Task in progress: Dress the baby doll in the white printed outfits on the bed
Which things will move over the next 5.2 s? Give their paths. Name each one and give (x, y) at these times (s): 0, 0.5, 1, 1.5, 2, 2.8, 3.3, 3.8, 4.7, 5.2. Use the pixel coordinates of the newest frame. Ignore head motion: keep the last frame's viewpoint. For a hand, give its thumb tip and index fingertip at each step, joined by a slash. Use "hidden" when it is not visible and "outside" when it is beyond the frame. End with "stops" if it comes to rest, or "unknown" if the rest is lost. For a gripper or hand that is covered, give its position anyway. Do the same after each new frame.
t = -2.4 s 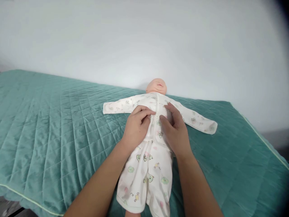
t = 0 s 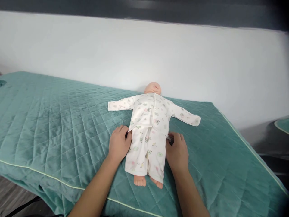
left hand: (130, 130)/(129, 136) (127, 132)/(128, 136) (138, 125)/(143, 123) (139, 128)/(142, 127) (131, 145)/(131, 151) (126, 167)/(130, 158) (120, 173)/(124, 174) (123, 176)/(123, 178) (143, 185)/(150, 183) (130, 185)/(138, 178)
right hand: (168, 138)/(167, 135) (175, 138)/(177, 137) (168, 136)/(170, 131) (171, 138)/(172, 137) (171, 148)/(172, 143) (150, 171)/(142, 166) (148, 183)/(140, 178) (167, 185)/(169, 170) (171, 191)/(169, 192) (172, 192)/(173, 186)

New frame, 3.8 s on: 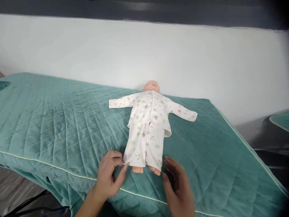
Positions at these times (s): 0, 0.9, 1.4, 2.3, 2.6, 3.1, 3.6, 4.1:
left hand: (124, 165)/(124, 166) (143, 172)/(148, 170) (131, 173)/(138, 166) (125, 175)/(130, 179) (118, 125)/(120, 118) (112, 108)/(114, 100) (108, 108)/(109, 100) (127, 108)/(128, 105)
right hand: (164, 172)/(166, 160) (167, 177)/(166, 178) (169, 178)/(170, 173) (151, 174)/(144, 174) (177, 138)/(176, 132) (189, 118)/(188, 115) (193, 117)/(196, 114) (185, 114)/(183, 114)

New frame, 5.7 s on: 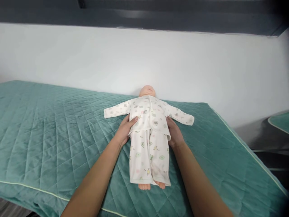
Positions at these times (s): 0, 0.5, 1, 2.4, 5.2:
left hand: (139, 117)/(138, 112) (112, 108)/(115, 106) (100, 111)/(99, 110) outside (122, 159)/(128, 154)

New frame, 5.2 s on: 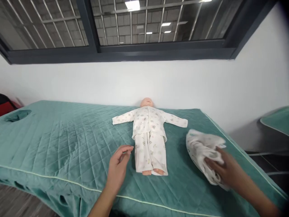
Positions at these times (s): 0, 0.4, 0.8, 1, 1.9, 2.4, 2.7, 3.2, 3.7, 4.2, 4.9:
white garment with teal print: (205, 156) (202, 151) (197, 139) stops
left hand: (130, 150)/(134, 149) (144, 112)/(147, 110) (147, 109)/(150, 108) (148, 109)/(149, 107) (148, 110)/(150, 108) (147, 112)/(150, 110) (149, 111)/(150, 110) (149, 113)/(151, 112) (148, 113)/(149, 112) stops
right hand: (209, 154)/(216, 150) (201, 147)/(202, 138) (151, 109)/(152, 107) (150, 109)/(150, 107) (150, 113)/(149, 108) (153, 115)/(151, 112) (153, 114)/(150, 113) (153, 113)/(154, 114) (152, 114)/(151, 112) (152, 114)/(151, 113) (152, 115)/(147, 112)

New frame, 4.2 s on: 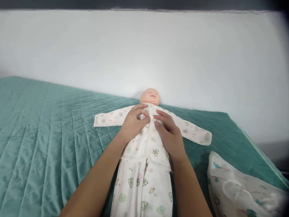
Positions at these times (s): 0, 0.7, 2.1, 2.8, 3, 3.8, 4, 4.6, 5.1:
white printed baby jacket: (149, 133) (148, 133) (149, 134) (149, 134) (149, 134) (148, 135) (148, 135) (144, 131) (141, 128)
left hand: (149, 117)/(149, 118) (148, 116)/(149, 117) (150, 121)/(152, 123) (150, 134)/(146, 134) (148, 133)/(146, 134) (150, 133)/(148, 133) (151, 133)/(154, 129) (135, 110)/(133, 112) (141, 113)/(138, 116)
right hand: (156, 122)/(153, 117) (155, 123)/(147, 116) (163, 119)/(160, 123) (157, 124)/(153, 131) (154, 126)/(151, 132) (150, 131)/(148, 127) (153, 127)/(150, 123) (151, 122)/(156, 123) (162, 119)/(167, 115)

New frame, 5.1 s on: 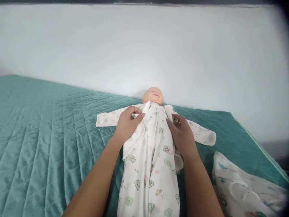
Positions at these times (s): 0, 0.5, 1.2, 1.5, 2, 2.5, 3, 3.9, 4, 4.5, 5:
baby doll in white printed romper: (151, 154) (151, 154) (151, 154) (151, 154) (151, 154) (151, 154) (150, 152) (160, 162) (158, 161) (156, 163) (149, 156)
white printed baby jacket: (144, 128) (127, 133) (127, 133) (124, 129) (124, 129) (124, 130) (125, 132) (131, 130) (131, 130) (129, 131) (124, 131)
left hand: (145, 113)/(142, 116) (127, 110)/(129, 106) (131, 112)/(136, 107) (119, 109)/(124, 106) (119, 111)/(122, 106) (120, 110)/(122, 106) (121, 109)/(122, 108) (117, 114)/(121, 106) (117, 113)/(120, 107) (120, 114)/(121, 106) (118, 114)/(118, 107)
right hand: (167, 119)/(171, 115) (179, 122)/(177, 116) (179, 124)/(174, 116) (179, 123)/(174, 115) (186, 120)/(179, 114) (143, 108)/(138, 104) (124, 113)/(124, 112) (138, 109)/(139, 105) (136, 111)/(137, 107) (163, 103)/(159, 103) (184, 120)/(180, 116)

